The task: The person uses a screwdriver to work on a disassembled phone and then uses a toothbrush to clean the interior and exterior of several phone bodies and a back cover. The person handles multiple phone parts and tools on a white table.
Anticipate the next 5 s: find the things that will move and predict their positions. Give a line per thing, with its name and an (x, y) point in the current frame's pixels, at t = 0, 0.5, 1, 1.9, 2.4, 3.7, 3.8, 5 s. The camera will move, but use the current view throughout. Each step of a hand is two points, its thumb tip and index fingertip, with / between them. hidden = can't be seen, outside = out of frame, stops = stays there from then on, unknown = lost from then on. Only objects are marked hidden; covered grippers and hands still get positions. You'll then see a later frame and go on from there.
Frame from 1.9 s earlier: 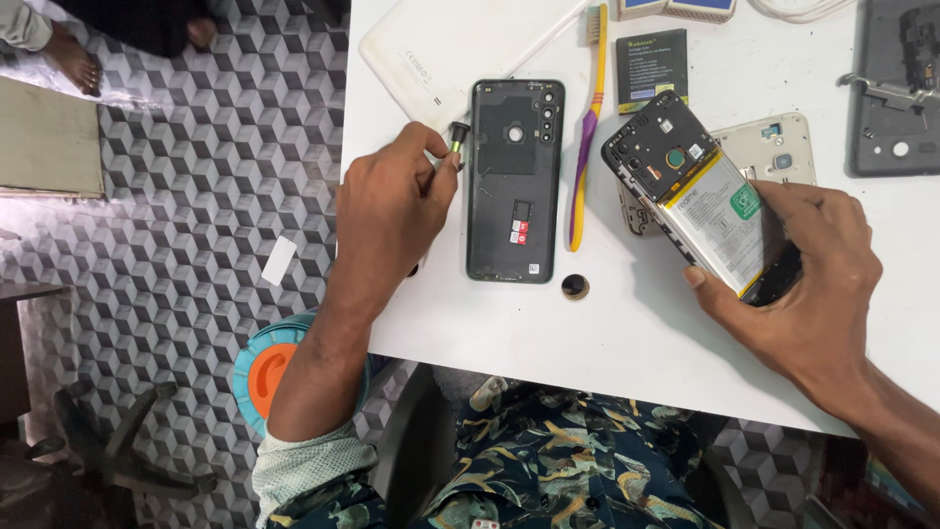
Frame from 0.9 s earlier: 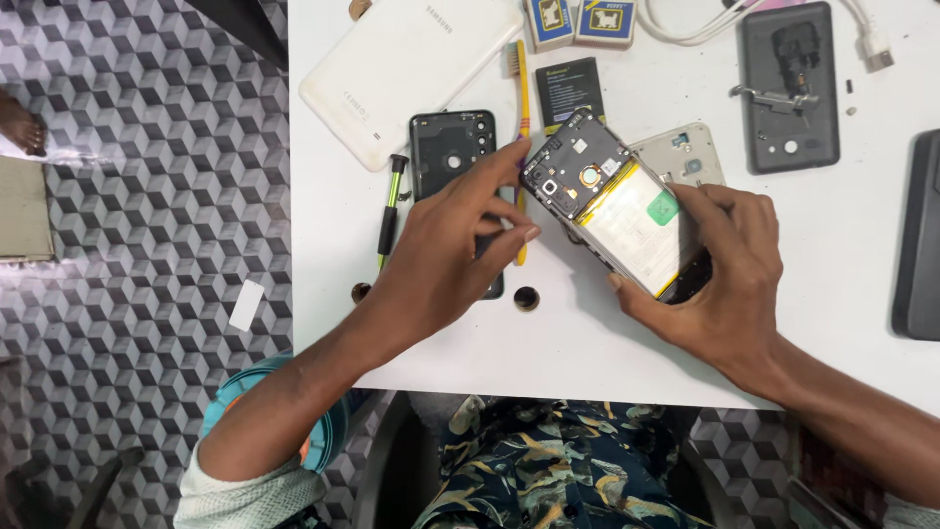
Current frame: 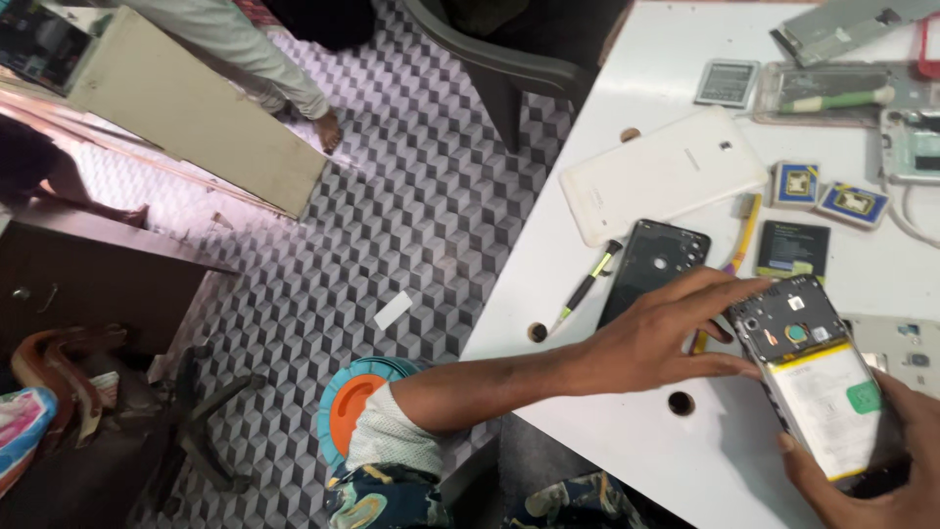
opened phone with exposed battery: (820, 385) (804, 363) (780, 360) (747, 349) (760, 359) (786, 389) (788, 389) (819, 380)
left hand: (747, 376)/(768, 277) (726, 336)/(756, 272) (708, 302)/(731, 267) (707, 308)/(716, 252) (723, 343)/(736, 263) (741, 351)/(768, 288) (743, 352)/(770, 289) (680, 265)/(693, 240)
right hand: (781, 440)/(853, 368) (763, 444)/(876, 360) (752, 460)/(841, 358) (791, 443)/(803, 366) (785, 444)/(803, 379) (770, 460)/(777, 387) (773, 458)/(777, 385) (929, 426)/(804, 374)

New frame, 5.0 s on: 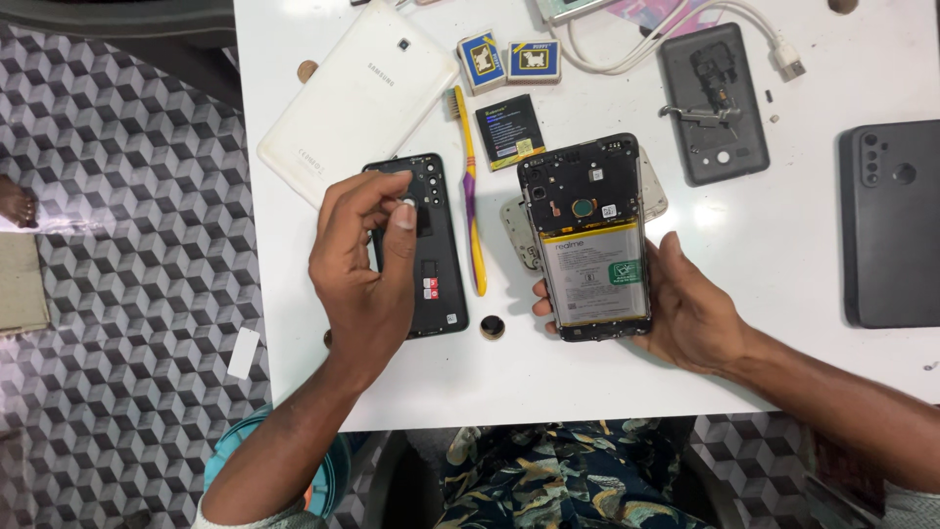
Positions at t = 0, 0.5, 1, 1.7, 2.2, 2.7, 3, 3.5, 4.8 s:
opened phone with exposed battery: (586, 238) (611, 263) (643, 200) (624, 206) (602, 226) (602, 225) (602, 223) (606, 220) (610, 220)
yellow and purple toothbrush: (468, 188) (468, 188) (468, 188) (466, 190) (478, 186) (503, 204) (485, 199) (499, 206) (460, 194)
left hand: (407, 209)/(403, 178) (349, 195)/(356, 171) (482, 212)/(455, 189) (454, 197)/(461, 175) (480, 208)/(486, 171) (497, 221)/(510, 187) (496, 220)/(501, 184) (484, 214)/(508, 183) (454, 206)/(457, 158)
right hand: (664, 238)/(579, 235) (689, 259)/(582, 276) (718, 194)/(598, 195) (706, 197)/(586, 208) (680, 216)/(570, 221) (680, 208)/(568, 227) (678, 211)/(569, 226) (683, 203)/(576, 216) (684, 205)/(577, 218)

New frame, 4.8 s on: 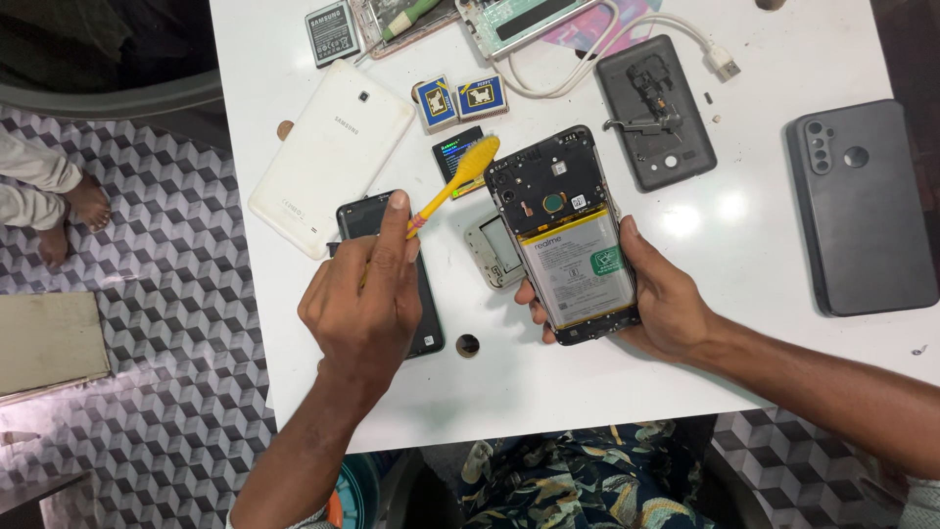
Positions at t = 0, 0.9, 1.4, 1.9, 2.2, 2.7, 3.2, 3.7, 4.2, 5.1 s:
yellow and purple toothbrush: (408, 231) (463, 260) (453, 262) (412, 233) (426, 231) (420, 232) (462, 278) (410, 230) (466, 289) (455, 248)
left hand: (412, 240)/(401, 199) (456, 278)/(485, 252) (427, 283)/(460, 256) (402, 259)/(421, 221) (412, 259)/(436, 222) (407, 255)/(428, 222) (436, 289)/(472, 270) (393, 256)/(417, 226) (441, 295)/(473, 282) (445, 279)/(480, 247)
right hand: (627, 215)/(534, 237) (628, 217)/(539, 236) (629, 218)/(537, 239) (621, 230)/(532, 254) (623, 226)/(532, 257) (637, 216)/(540, 243) (641, 213)/(542, 238) (638, 220)/(540, 245) (649, 217)/(550, 239) (621, 233)/(529, 248)

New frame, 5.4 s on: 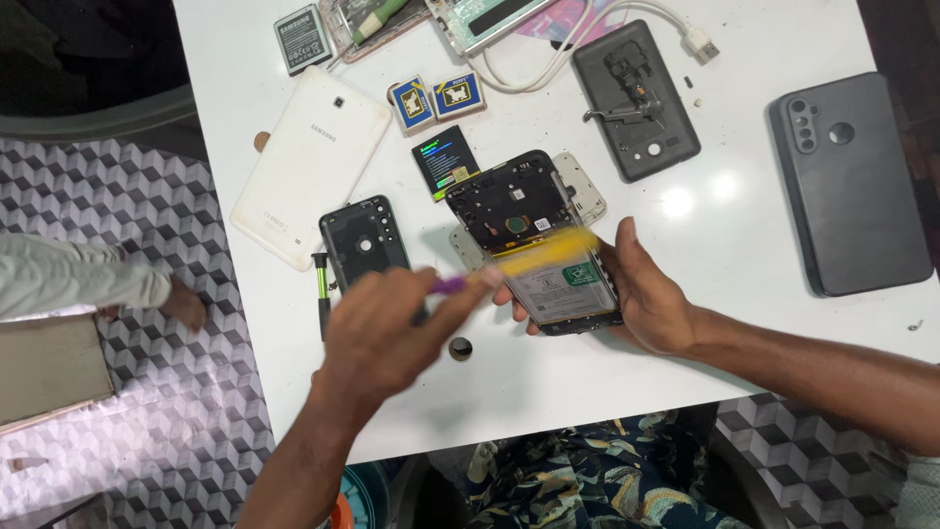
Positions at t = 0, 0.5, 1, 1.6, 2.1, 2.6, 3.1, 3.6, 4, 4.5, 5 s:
opened phone with exposed battery: (535, 244) (529, 252) (518, 263) (520, 260) (517, 263) (547, 215) (557, 214) (567, 204) (561, 230) (583, 240) (589, 240)
yellow and purple toothbrush: (474, 278) (453, 273) (442, 277) (442, 277) (457, 292) (494, 289) (513, 330) (504, 344) (394, 228) (456, 280) (470, 304)
left hand: (443, 292)/(481, 268) (437, 295)/(470, 266) (426, 291)/(449, 262) (427, 292)/(450, 262) (462, 313)/(474, 282) (486, 311)/(511, 281) (490, 343)/(537, 316) (470, 355)/(526, 333) (383, 246)/(386, 199) (437, 297)/(469, 272) (449, 315)/(471, 296)
right hand: (630, 220)/(512, 249) (647, 255)/(525, 232) (633, 294)/(524, 234) (638, 291)/(520, 234) (641, 301)/(521, 248) (649, 203)/(544, 196) (658, 201)/(534, 197) (631, 196)/(530, 207) (623, 203)/(537, 221) (616, 206)/(562, 252) (621, 205)/(565, 244)

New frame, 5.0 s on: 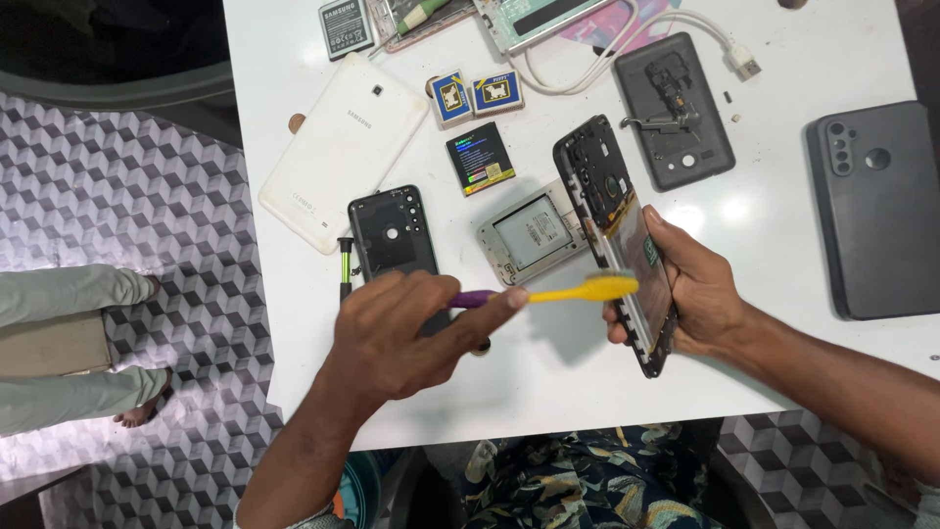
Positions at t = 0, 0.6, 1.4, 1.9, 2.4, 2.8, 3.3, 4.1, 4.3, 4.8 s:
opened phone with exposed battery: (618, 245) (616, 244) (580, 238) (589, 227) (627, 238) (634, 246) (641, 253) (658, 210) (652, 213) (653, 217)
yellow and purple toothbrush: (502, 298) (466, 265) (464, 251) (451, 252) (433, 271) (454, 289) (430, 294) (391, 285) (392, 286) (403, 310)
left hand: (478, 308)/(506, 290) (469, 287)/(489, 273) (443, 279)/(482, 244) (424, 273)/(470, 247) (416, 292)/(432, 258) (439, 300)/(459, 276) (424, 296)/(451, 282) (398, 290)/(403, 259) (396, 294)/(407, 261) (400, 311)/(421, 286)
right hand: (653, 214)/(595, 248) (648, 213)/(598, 256) (628, 247)/(584, 236) (629, 248)/(590, 237) (632, 235)/(643, 213) (624, 244)/(644, 225) (632, 249)/(660, 231) (634, 219)/(625, 219) (632, 222)/(617, 225) (633, 230)/(615, 232)

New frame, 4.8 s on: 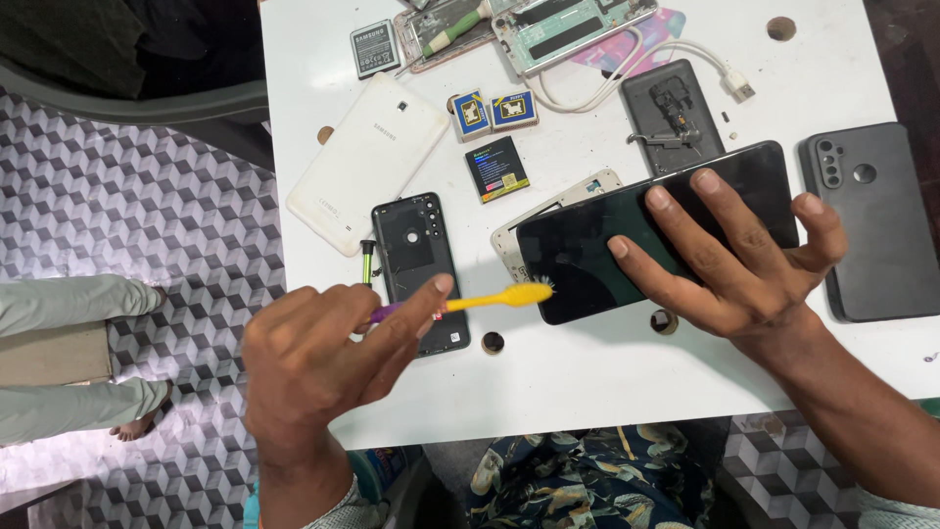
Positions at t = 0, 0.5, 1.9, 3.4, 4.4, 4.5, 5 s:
opened phone with exposed battery: (654, 232) (653, 236) (674, 177) (598, 242) stops
yellow and purple toothbrush: (425, 307) (427, 305) (383, 250) (456, 236) (485, 256) (465, 240) (467, 241)
left hand: (419, 311)/(445, 284) (429, 312)/(448, 282) (389, 250)/(386, 208) (442, 261)/(470, 219) (453, 267)/(487, 234) stops
right hand: (635, 245)/(619, 245) (634, 249)/(618, 250) (692, 202)/(661, 188) (636, 244)/(596, 243) (637, 243)/(595, 240) stops

